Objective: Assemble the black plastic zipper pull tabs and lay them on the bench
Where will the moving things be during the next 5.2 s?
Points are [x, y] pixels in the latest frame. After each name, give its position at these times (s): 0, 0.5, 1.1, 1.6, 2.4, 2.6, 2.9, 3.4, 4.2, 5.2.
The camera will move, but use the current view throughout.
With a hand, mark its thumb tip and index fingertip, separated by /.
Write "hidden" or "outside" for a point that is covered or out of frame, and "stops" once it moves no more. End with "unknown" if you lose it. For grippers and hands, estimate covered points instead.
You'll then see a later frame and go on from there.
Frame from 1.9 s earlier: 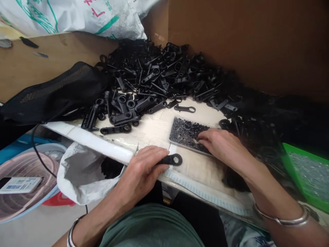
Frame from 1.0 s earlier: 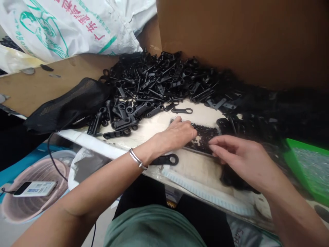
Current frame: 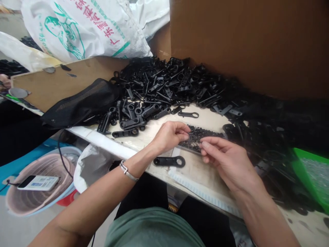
tiny metal spring: [199, 143] [196, 138] [198, 141] [197, 145] [191, 147] [191, 147] [195, 157] [186, 164] hidden hidden
left hand: [188, 138]/[190, 134] [193, 139]/[193, 134] [199, 143]/[196, 136] [198, 145]/[195, 137] [192, 149]/[193, 143] [186, 151]/[188, 140] [166, 167]/[175, 156] [166, 169]/[174, 159] [168, 169]/[173, 161] [167, 168]/[174, 168]
right hand: [201, 142]/[201, 141] [198, 139]/[198, 138] [199, 144]/[199, 142] [200, 145]/[198, 144] [195, 150]/[193, 153] [195, 151]/[194, 153] [198, 160]/[197, 161] [190, 166]/[188, 168] [181, 168]/[181, 176] [179, 165]/[183, 177]

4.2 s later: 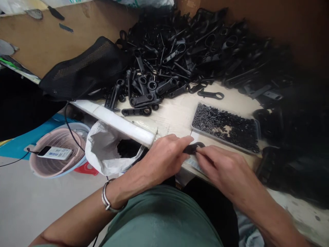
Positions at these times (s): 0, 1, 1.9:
left hand: [184, 153]/[191, 145] [184, 152]/[191, 152] [178, 154]/[190, 159]
right hand: [201, 154]/[199, 162] [199, 150]/[203, 163] [217, 155]/[211, 155]

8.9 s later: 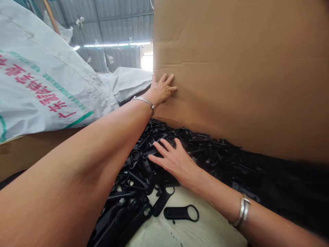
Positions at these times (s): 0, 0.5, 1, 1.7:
large brown cardboard sheet: [242, 72] [249, 71] [240, 69] [324, 4]
left hand: [166, 94]/[177, 90] [166, 98]/[176, 93] [160, 95]/[173, 91] [147, 115]/[159, 112]
right hand: [168, 164]/[152, 157] [201, 132]/[197, 126] [147, 168]/[133, 153] [186, 130]/[187, 125]

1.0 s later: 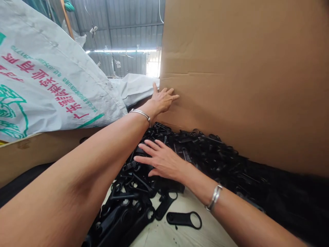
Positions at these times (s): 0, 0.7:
large brown cardboard sheet: [244, 79] [322, 25]
left hand: [166, 100]/[178, 96] [153, 119]/[164, 116]
right hand: [151, 171]/[139, 155] [190, 135]/[191, 130]

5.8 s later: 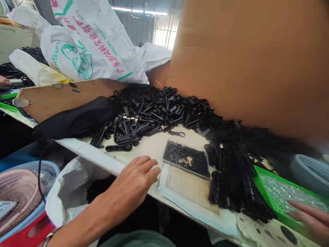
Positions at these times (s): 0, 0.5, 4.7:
left hand: [156, 172]/[161, 173] [174, 166]/[173, 168] unknown

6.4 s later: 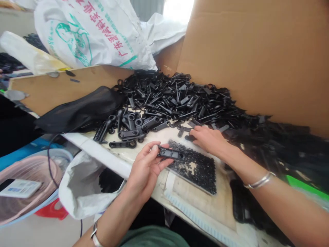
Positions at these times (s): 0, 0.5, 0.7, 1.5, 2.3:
black plastic pull tab with ring end: [168, 153] [172, 153] [185, 164] [199, 186] [199, 175]
flat black plastic cover piece: hidden [208, 150] [206, 154] [227, 177] [205, 170]
left hand: [160, 146]/[161, 144] [161, 149]/[163, 145] [177, 164]/[181, 156] [205, 188]/[208, 179] [205, 184]/[210, 164]
right hand: [195, 141]/[192, 140] [200, 154]/[199, 150] [201, 161]/[199, 153] [227, 183]/[222, 166] [203, 176]/[204, 170]

